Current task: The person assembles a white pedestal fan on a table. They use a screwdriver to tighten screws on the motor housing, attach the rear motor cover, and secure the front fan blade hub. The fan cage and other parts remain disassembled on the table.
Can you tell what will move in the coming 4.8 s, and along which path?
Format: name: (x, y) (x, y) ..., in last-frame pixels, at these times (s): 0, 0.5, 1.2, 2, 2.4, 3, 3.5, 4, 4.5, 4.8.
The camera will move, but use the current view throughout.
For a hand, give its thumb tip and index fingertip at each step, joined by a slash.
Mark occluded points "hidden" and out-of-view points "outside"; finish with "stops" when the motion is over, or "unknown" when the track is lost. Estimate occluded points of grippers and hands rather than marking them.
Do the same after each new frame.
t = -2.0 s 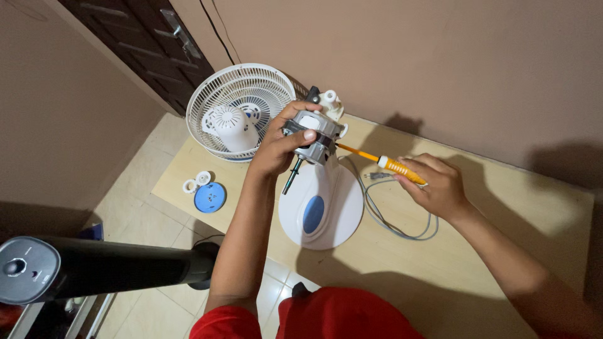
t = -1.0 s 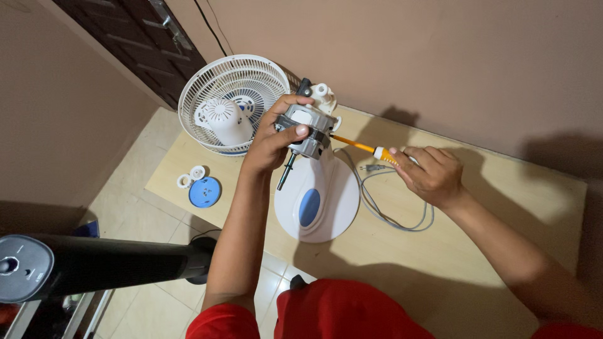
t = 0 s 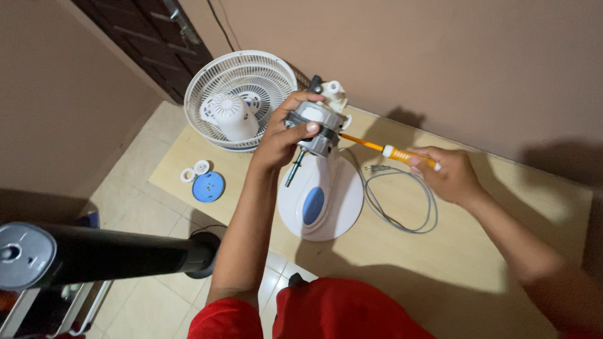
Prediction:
left hand: (315, 129)/(320, 100) (319, 130)/(322, 101) (319, 132)/(322, 102) (320, 132)/(323, 102) (321, 132)/(325, 103) (312, 121)/(297, 86) (316, 126)/(329, 116) (315, 123)/(330, 123) (314, 129)/(327, 123) (309, 121)/(324, 121)
right hand: (413, 162)/(409, 156) (410, 161)/(416, 157) (405, 166)/(413, 151) (411, 165)/(415, 156) (407, 167)/(410, 169) (407, 162)/(413, 147) (405, 166)/(410, 153) (404, 164)/(414, 146) (397, 164)/(408, 179) (402, 169)/(410, 157)

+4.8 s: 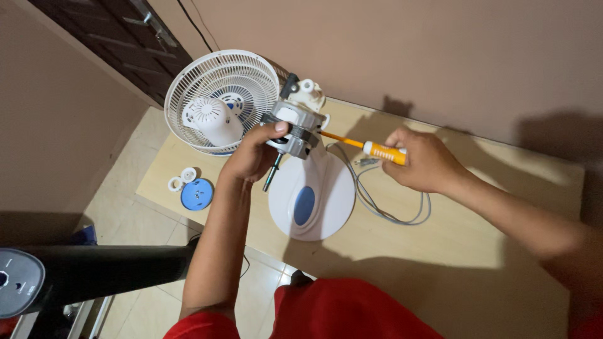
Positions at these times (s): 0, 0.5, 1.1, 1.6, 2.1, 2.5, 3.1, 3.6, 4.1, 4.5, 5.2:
orange and white screwdriver: (369, 148) (367, 147) (368, 147) (383, 157) (384, 147) (337, 127) (331, 126) (383, 160) (371, 208) (364, 217) (361, 219)
metal fan motor on white stand: (295, 128) (294, 127) (296, 126) (297, 127) (313, 120) (312, 124) (312, 127) (312, 119) stops
left hand: (282, 126)/(299, 123) (279, 123)/(295, 123) (284, 120)/(300, 114) (272, 104)/(294, 108) (270, 97)/(302, 96) (289, 91)/(324, 82) (283, 96)/(323, 89) (282, 134)/(296, 102) (313, 153)/(310, 119) (299, 163)/(289, 132) (254, 195)/(244, 169)
right hand: (385, 164)/(392, 150) (372, 159)/(393, 153) (367, 151)/(386, 165) (388, 163)/(394, 172) (367, 162)/(374, 154) (316, 152)/(345, 101) (321, 155)/(346, 104) (378, 165)/(387, 150) (369, 211)/(371, 205) (366, 225)/(372, 211) (364, 228)/(371, 215)

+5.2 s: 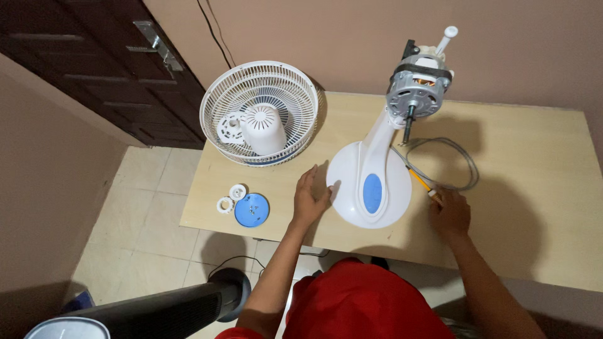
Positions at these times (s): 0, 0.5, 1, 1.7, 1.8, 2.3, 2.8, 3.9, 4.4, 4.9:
metal fan motor on white stand: (417, 88) (417, 88) (411, 77) (404, 76) (405, 76) (406, 79) (406, 77) (421, 67) stops
left hand: (330, 189)/(315, 165) (323, 195)/(307, 172) (337, 189)/(320, 161) (383, 153)/(362, 117) (392, 143)/(373, 105) (391, 126)/(382, 95) (392, 127)/(381, 96) (324, 176)/(306, 152) (301, 185)/(282, 162) (288, 184)/(269, 164)
right hand: (434, 202)/(436, 189) (413, 178)/(444, 162) (398, 63)/(469, 28) (394, 69)/(417, 45) (393, 70)/(415, 43) (394, 76)/(410, 46) (395, 77)/(414, 47) (425, 105)/(432, 87) (398, 112)/(404, 97) (404, 110)/(406, 102)

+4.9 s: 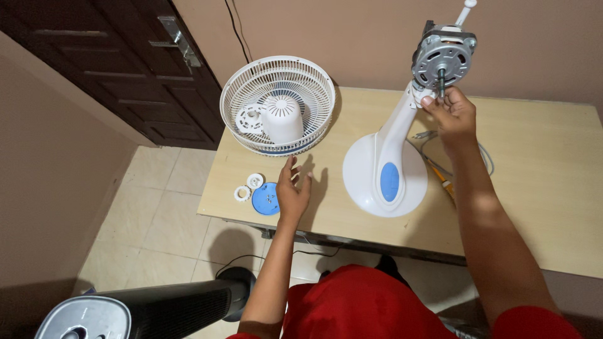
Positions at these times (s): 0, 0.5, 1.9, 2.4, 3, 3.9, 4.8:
white plastic rear motor cover: (283, 119) (283, 119) (283, 119) (283, 119) (283, 119) (306, 66) outside
left hand: (309, 174)/(290, 155) (299, 175)/(281, 157) (261, 186)/(250, 174) (249, 185)/(247, 175) (263, 143)/(241, 132) (287, 61)/(278, 50) outside
right hand: (427, 99)/(428, 91) (427, 97)/(427, 91) (431, 122)/(435, 109) (407, 155)/(406, 150) (397, 175)/(396, 170) (441, 163)/(435, 156) (487, 93)/(483, 81)

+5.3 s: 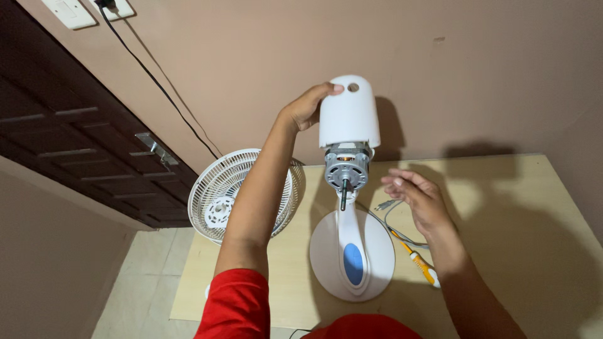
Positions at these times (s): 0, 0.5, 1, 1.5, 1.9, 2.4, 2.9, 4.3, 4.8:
white plastic rear motor cover: (349, 112) (326, 93) (321, 96) (323, 94) (322, 93) (334, 112) (345, 128) stops
left hand: (339, 88)/(350, 90) (305, 68)/(315, 71) (302, 71)/(311, 74) (303, 70)/(312, 74) (303, 70)/(313, 74) (320, 87)/(329, 90) (336, 105)/(345, 110) (343, 110)/(352, 126) (340, 114)/(349, 122)
right hand: (399, 181)/(392, 172) (355, 114)/(337, 140) (353, 116)/(335, 136) (355, 113)/(334, 132) (352, 114)/(333, 128) (384, 119)/(345, 150) (393, 137)/(357, 159) (374, 139)/(355, 143) (371, 143)/(355, 145)

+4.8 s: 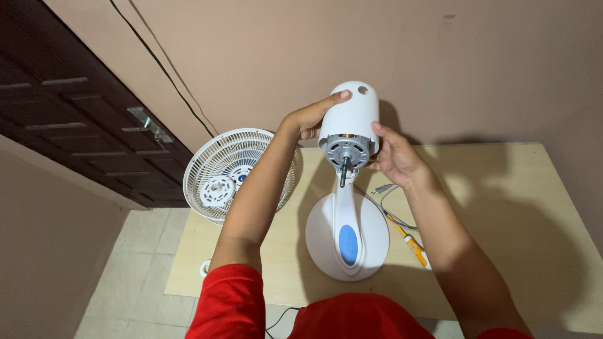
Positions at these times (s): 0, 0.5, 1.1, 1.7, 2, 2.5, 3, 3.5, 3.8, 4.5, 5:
white plastic rear motor cover: (351, 112) (352, 111) (350, 110) (345, 109) (344, 109) (343, 110) (342, 116) (343, 125) (339, 121) stops
left hand: (347, 92)/(355, 102) (345, 89)/(357, 107) (339, 88)/(355, 109) (340, 87)/(347, 103) (336, 86)/(343, 99) (332, 85)/(346, 105) (337, 91)/(346, 111) (341, 98)/(348, 117) (332, 95)/(345, 116) (332, 102)/(345, 113) (324, 108)/(343, 116)
right hand: (377, 124)/(360, 126) (378, 122)/(361, 122) (375, 113)/(357, 112) (371, 114)/(348, 116) (370, 98)/(347, 108) (364, 97)/(345, 106) (365, 105)/(346, 111) (364, 118)/(353, 115) (359, 108)/(343, 118) (360, 105)/(341, 115) (362, 103)/(341, 113)

